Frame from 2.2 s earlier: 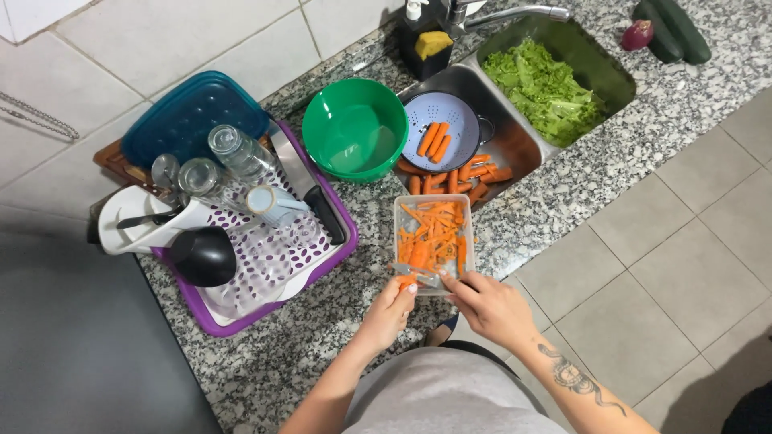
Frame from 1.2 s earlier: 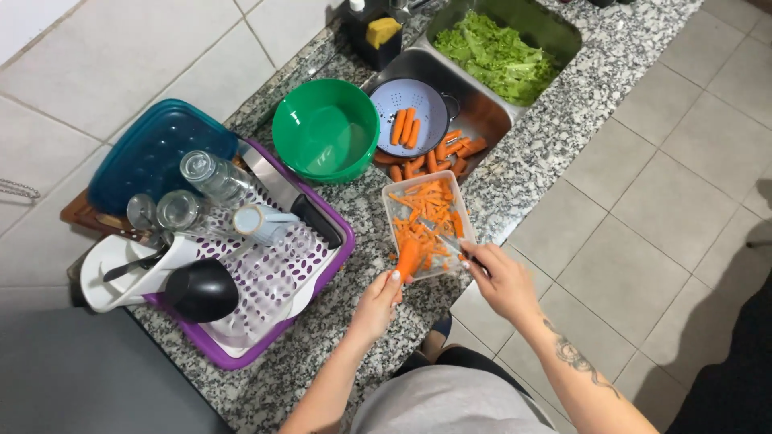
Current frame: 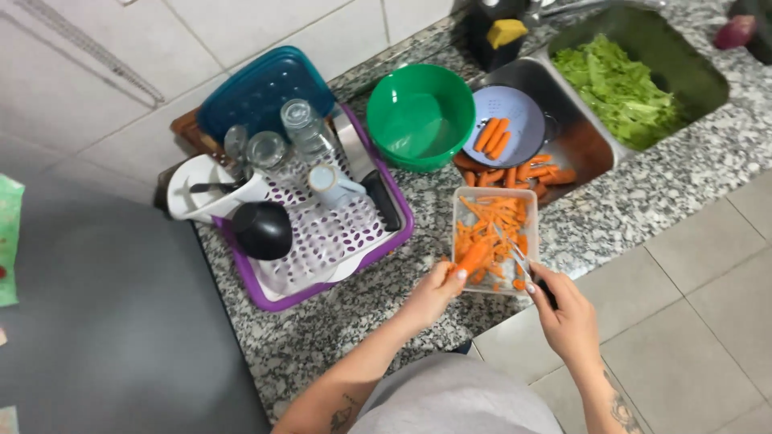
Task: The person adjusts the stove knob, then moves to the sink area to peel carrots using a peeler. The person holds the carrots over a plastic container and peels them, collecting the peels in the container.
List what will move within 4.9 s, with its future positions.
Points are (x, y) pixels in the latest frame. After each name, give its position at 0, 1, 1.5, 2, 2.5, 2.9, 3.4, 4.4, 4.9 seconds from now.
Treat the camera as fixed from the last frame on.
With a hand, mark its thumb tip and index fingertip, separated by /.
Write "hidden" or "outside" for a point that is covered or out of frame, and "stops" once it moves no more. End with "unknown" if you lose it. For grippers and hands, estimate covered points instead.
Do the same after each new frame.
black-handled paring knife: (526, 266) (545, 249) (496, 276) (550, 251) (528, 268) (534, 263) (500, 283) (547, 249) (541, 256)
right hand: (532, 287)/(530, 267) (545, 271)/(545, 255) (505, 295)/(501, 280) (552, 271)/(551, 254) (530, 281)/(527, 264) (535, 273)/(533, 254) (512, 300)/(510, 281) (539, 274)/(539, 257) (538, 274)/(538, 258)

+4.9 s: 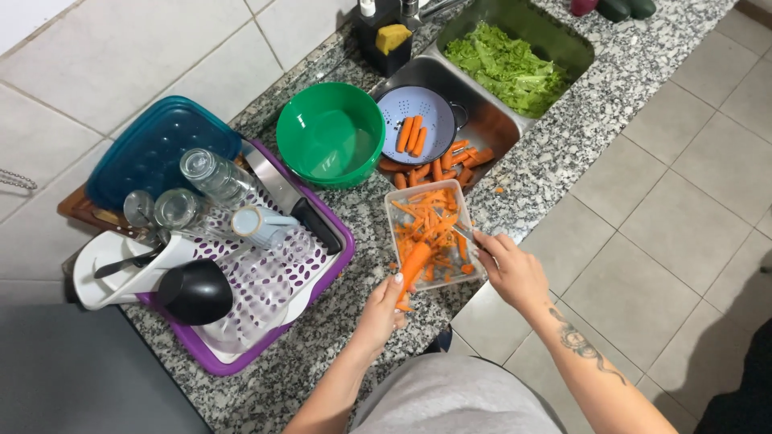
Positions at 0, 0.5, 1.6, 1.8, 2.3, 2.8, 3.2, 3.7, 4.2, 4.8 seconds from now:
black-handled paring knife: (473, 241) (465, 254) (439, 234) (454, 243) (452, 266) (433, 277) (438, 273) (454, 253) (441, 267) (456, 260)
orange carrot: (411, 269) (408, 273) (424, 281) (420, 266) (415, 271) (412, 273) (412, 278) stops
left hand: (397, 273)/(416, 293) (397, 273)/(416, 285) (417, 272)/(434, 288) (415, 269)/(423, 268) (409, 276)/(418, 275) (397, 273)/(412, 287) (401, 274)/(418, 289) stops
right hand: (475, 259)/(471, 244) (468, 262)/(462, 246) (439, 248)/(431, 237) (451, 254)/(447, 235) (466, 265)/(455, 251) (450, 299)/(437, 281) (453, 292)/(440, 274) (463, 269)/(454, 253) (456, 271)/(448, 261) (461, 265)/(451, 252)

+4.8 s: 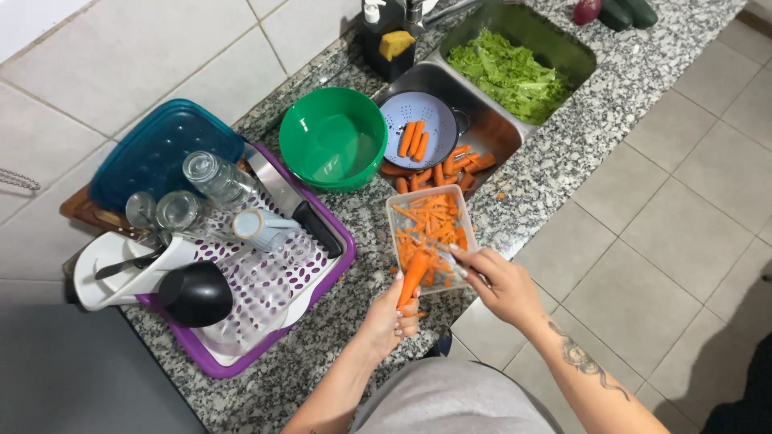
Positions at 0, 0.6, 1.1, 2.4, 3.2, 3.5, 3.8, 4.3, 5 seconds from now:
black-handled paring knife: (456, 260) (472, 215) (483, 247) (489, 286) (523, 275) (543, 252) (509, 188) (502, 195) (470, 234)
orange carrot: (411, 280) (444, 237) (440, 238) (380, 224) (418, 313) (417, 311) (417, 312) (389, 297) (424, 240)
left hand: (399, 271)/(416, 293) (430, 257)/(425, 249) (435, 244)/(432, 236) (404, 236)/(390, 239) (418, 315)/(414, 298) (409, 317)/(413, 301) (409, 322)/(411, 306) (395, 302)/(391, 292) (425, 255)/(421, 249)
right hand: (461, 266)/(451, 252) (461, 224)/(463, 217) (462, 260)/(463, 242) (483, 306)/(492, 285) (509, 293)/(515, 287) (522, 257)/(527, 252) (503, 200)/(510, 197) (499, 203)/(506, 206) (441, 242)/(449, 227)

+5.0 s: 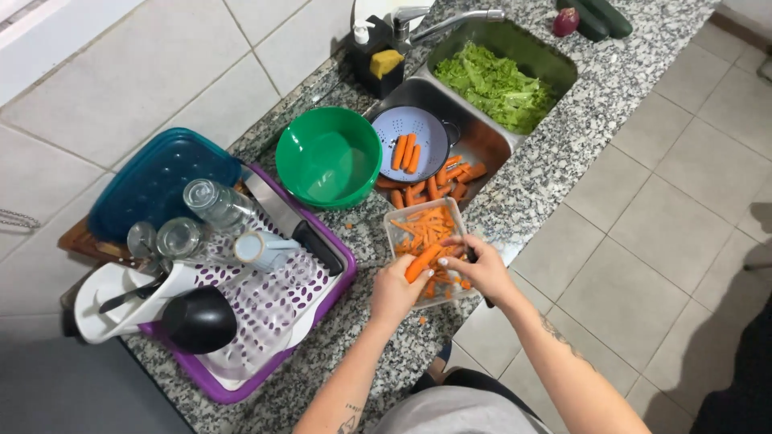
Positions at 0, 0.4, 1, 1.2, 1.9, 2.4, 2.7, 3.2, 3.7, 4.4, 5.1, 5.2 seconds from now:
black-handled paring knife: (469, 253) (484, 197) (457, 151) (451, 148) (492, 176) (462, 260) (469, 294) (449, 311) (448, 295) (456, 284) (442, 313) (451, 307)
orange carrot: (425, 260) (453, 208) (424, 148) stops
orange carrot: hidden hidden hidden hidden (465, 159) (431, 269) (428, 279) (428, 288) (404, 307) (405, 305) (412, 298) (412, 299)
left hand: (427, 275)/(422, 269) (436, 260)/(412, 233) (410, 242)/(403, 240) (403, 252)/(398, 253) (431, 246)/(428, 239) (432, 283)/(426, 281) (424, 296)/(433, 295) (415, 321)/(420, 300) (396, 323)/(421, 323) (411, 327)/(408, 322) (403, 324)/(414, 326) (403, 325)/(415, 327)
right hand: (442, 262)/(448, 247) (460, 204)/(466, 201) (454, 164)/(457, 161) (449, 170)/(454, 162) (465, 164)/(477, 156) (445, 284)/(456, 267) (470, 313)/(465, 275) (470, 329)/(452, 304) (464, 313)/(449, 286) (467, 303)/(454, 278) (457, 327)/(440, 302) (460, 316)/(444, 293)

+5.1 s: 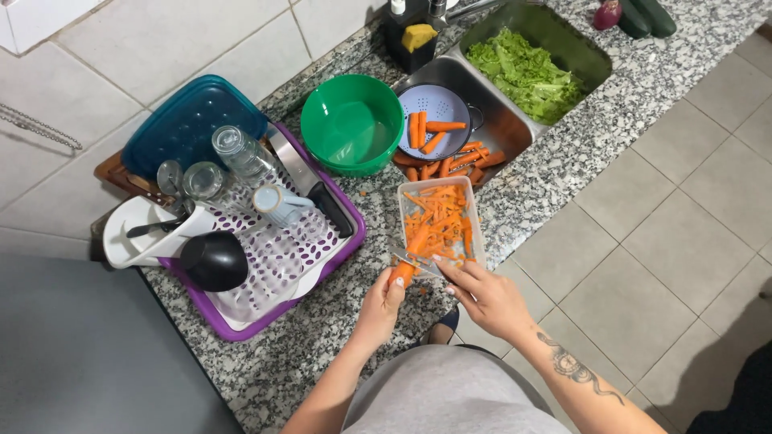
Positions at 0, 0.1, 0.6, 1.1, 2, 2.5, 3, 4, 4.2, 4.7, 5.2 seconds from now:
black-handled paring knife: (438, 272) (447, 268) (455, 249) (471, 233) (468, 227) (432, 280) (459, 250) (436, 262) (471, 229) (465, 235) (463, 248)
left hand: (399, 277)/(410, 284) (399, 277)/(411, 285) (402, 279)/(402, 273) (399, 280)/(407, 278) (412, 286)/(410, 270) (416, 281)/(417, 271) (411, 284)/(409, 269) (400, 273)/(402, 262) (400, 279)/(402, 268) (403, 280)/(404, 269) (410, 282)/(405, 267)
right hand: (450, 287)/(437, 263) (455, 277)/(442, 255) (463, 265)/(452, 241) (474, 246)/(466, 226) (474, 244)/(469, 224) (448, 295)/(435, 271) (469, 268)/(460, 245) (451, 277)/(440, 252) (476, 247)/(469, 225) (471, 251)/(465, 230) (472, 265)/(463, 238)

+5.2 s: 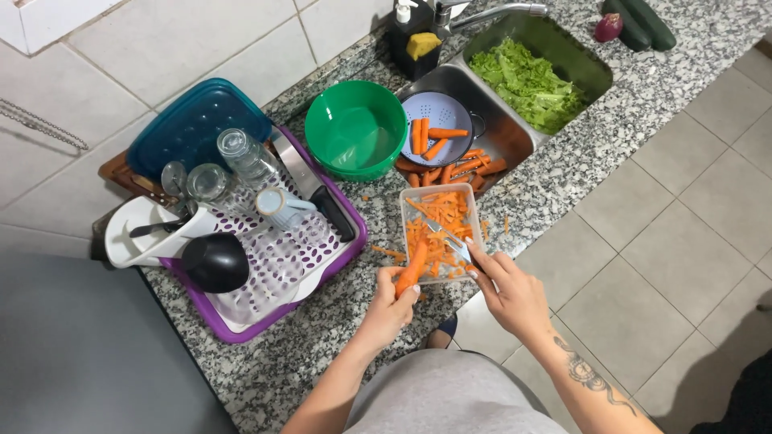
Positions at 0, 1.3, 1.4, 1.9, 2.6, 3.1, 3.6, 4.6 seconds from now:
black-handled paring knife: (466, 254) (445, 255) (457, 241) (458, 253) (474, 233) (427, 283) (463, 242) (472, 236)
orange carrot: (413, 268) (415, 251) (416, 253) (407, 250) (412, 261) (411, 255) (406, 262) (403, 255)
right hand: (474, 272)/(466, 245) (459, 270)/(448, 244) (469, 255)/(462, 232) (463, 269)/(457, 246) (478, 250)/(474, 230) (441, 297)/(430, 275) (467, 259)/(460, 237) (474, 250)/(470, 231)

